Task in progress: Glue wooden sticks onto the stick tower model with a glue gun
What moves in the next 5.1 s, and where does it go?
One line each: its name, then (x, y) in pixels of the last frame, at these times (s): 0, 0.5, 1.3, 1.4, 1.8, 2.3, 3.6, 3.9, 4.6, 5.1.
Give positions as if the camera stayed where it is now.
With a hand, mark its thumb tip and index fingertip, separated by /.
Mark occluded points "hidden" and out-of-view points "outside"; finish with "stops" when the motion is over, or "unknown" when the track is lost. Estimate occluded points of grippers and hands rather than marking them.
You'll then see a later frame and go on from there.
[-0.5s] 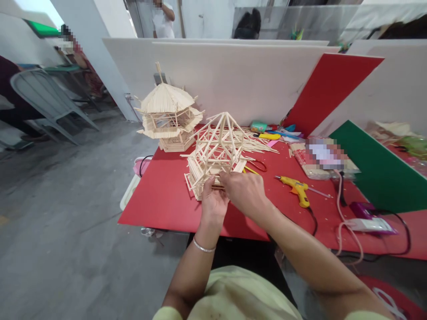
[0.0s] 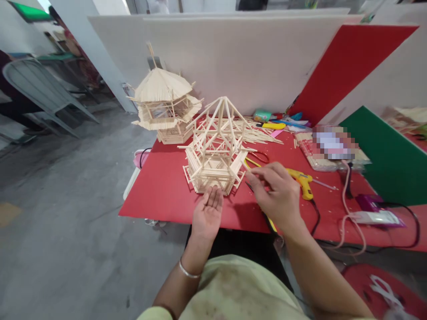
unfinished wooden stick tower model: (216, 151) (216, 151) (216, 151) (217, 153) (229, 153) stops
yellow hot glue gun: (302, 180) (302, 180) (297, 178) (297, 178) (317, 174) (286, 169) (257, 171) (255, 173) (258, 173) (259, 172)
short wooden stick: (248, 169) (269, 195) (204, 196) (200, 194) (220, 198) (207, 201) (218, 191) (225, 190) (227, 193) (225, 194)
left hand: (210, 194)/(210, 188) (271, 221)/(259, 213) (209, 196)/(209, 195) (202, 192)/(201, 192) (221, 203)/(223, 205) (206, 202)/(206, 200) (219, 193)/(216, 194) (228, 194)/(229, 193) (229, 196)/(231, 195) (229, 198)/(230, 197)
right hand: (249, 175)/(247, 173) (283, 203)/(275, 202) unknown

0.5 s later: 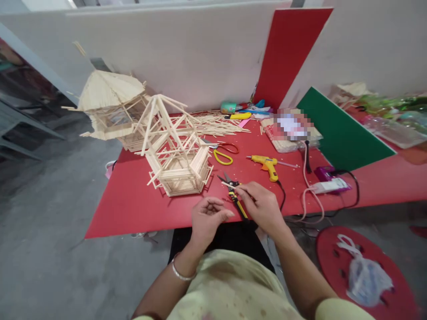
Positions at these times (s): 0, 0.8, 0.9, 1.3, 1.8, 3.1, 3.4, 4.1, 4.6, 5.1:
unfinished wooden stick tower model: (175, 151) (175, 151) (176, 153) (188, 151) stops
yellow hot glue gun: (267, 164) (264, 163) (264, 163) (271, 157) (243, 157) (219, 164) (217, 167) (217, 166) (218, 165) (220, 162)
short wooden stick: (229, 186) (166, 200) (163, 199) (186, 198) (162, 205) (172, 193) (179, 191) (180, 194) stops
left hand: (229, 211)/(220, 205) (171, 199)/(171, 198) (164, 196)/(164, 196) (187, 203)/(190, 204) (160, 207)/(162, 205) (172, 195)/(172, 196) (181, 194)/(184, 193) (183, 196)/(185, 194) stops

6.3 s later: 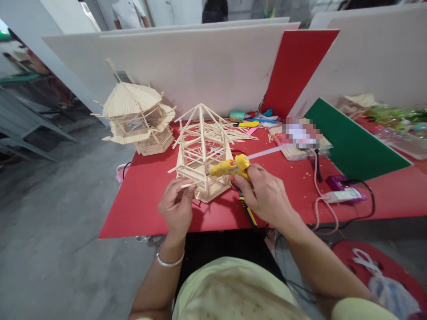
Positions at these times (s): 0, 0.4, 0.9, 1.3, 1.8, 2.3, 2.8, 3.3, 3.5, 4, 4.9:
yellow hot glue gun: (232, 167) (250, 159) (250, 159) (251, 159) (252, 159) (251, 161) (249, 161) (248, 159) (248, 159) (248, 159) (239, 164)
short wooden stick: (190, 185) (201, 176) (213, 170) (214, 169) (214, 168) (215, 169) (213, 169) (210, 170) (208, 170) (205, 171) (199, 174)
left hand: (192, 186)/(192, 183) (202, 178)/(204, 175) (205, 176)/(208, 172) (206, 176)/(209, 173) (206, 176)/(209, 173) (206, 176)/(208, 173) (204, 176)/(206, 174) (203, 177)/(205, 174) (201, 177)/(203, 175) (199, 177)/(203, 175) (194, 176)/(194, 176)
right hand: (236, 178)/(242, 176) (249, 171)/(258, 160) (256, 170)/(258, 160) (254, 170)/(260, 163) (256, 170)/(260, 163) (258, 172)/(258, 162) (258, 172)/(257, 160) (254, 170)/(258, 163) (254, 171)/(258, 164) (252, 171)/(258, 166) (242, 175)/(249, 172)

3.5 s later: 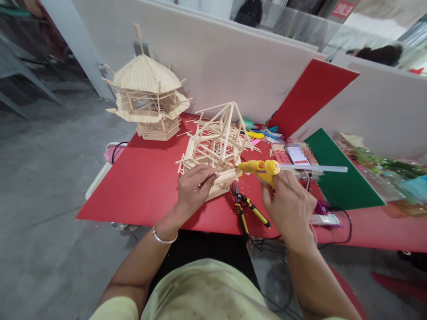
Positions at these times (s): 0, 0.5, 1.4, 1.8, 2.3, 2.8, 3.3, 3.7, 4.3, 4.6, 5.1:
yellow hot glue gun: (262, 169) (261, 168) (252, 171) (245, 171) (246, 170) (255, 170) (265, 171) (266, 173) (267, 175) (286, 180) (280, 187)
short wooden stick: (225, 171) (222, 172) (215, 172) (216, 174) (221, 174) (233, 171) hidden hidden hidden (213, 192) (205, 188)
left hand: (216, 176)/(219, 175) (214, 176)/(218, 174) (209, 174)/(210, 173) (212, 176)/(213, 174) (218, 177)/(221, 173) (225, 178)/(234, 170) (230, 174)/(232, 166) (228, 174)/(228, 173) (229, 176)/(233, 174) (214, 184)/(210, 184) (207, 189)/(205, 187)
right hand: (267, 181)/(270, 176) (265, 181)/(270, 178) (254, 183)/(260, 182) (245, 180)/(254, 176) (249, 181)/(254, 175) (258, 180)/(262, 175) (270, 181)/(276, 171) (269, 182)/(274, 175) (266, 183)/(271, 178) (284, 187)/(287, 194) (272, 190)/(266, 186)

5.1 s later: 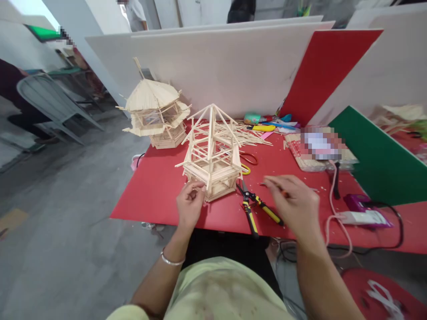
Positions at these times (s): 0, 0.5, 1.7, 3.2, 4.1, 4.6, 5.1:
short wooden stick: (202, 188) (213, 175) (218, 172) hidden hidden hidden hidden
left hand: (204, 189)/(203, 187) (202, 185)/(199, 172) (214, 184)/(215, 171) (187, 192)/(189, 188) (189, 211)/(187, 203) (163, 208)/(174, 221) (181, 182)/(177, 171)
right hand: (268, 185)/(264, 181) (225, 170)/(218, 172) (229, 186)/(218, 172) (211, 206)/(207, 198) (208, 216)/(200, 215) (193, 223)/(197, 228) (215, 213)/(210, 200)

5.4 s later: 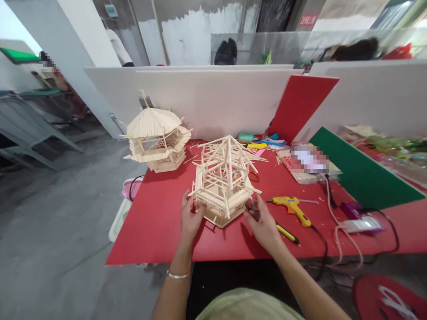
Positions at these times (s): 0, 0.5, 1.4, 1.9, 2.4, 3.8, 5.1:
unfinished wooden stick tower model: (223, 182) (199, 183) (200, 181) (200, 181) (193, 181) (195, 174) (182, 188)
yellow hot glue gun: (290, 205) (290, 205) (288, 194) stops
right hand: (246, 212)/(254, 194) (228, 219)/(223, 202) (294, 201)/(298, 193) (249, 186)/(250, 179) (241, 183)/(243, 175) (241, 163)/(242, 162) (234, 199)/(231, 200)

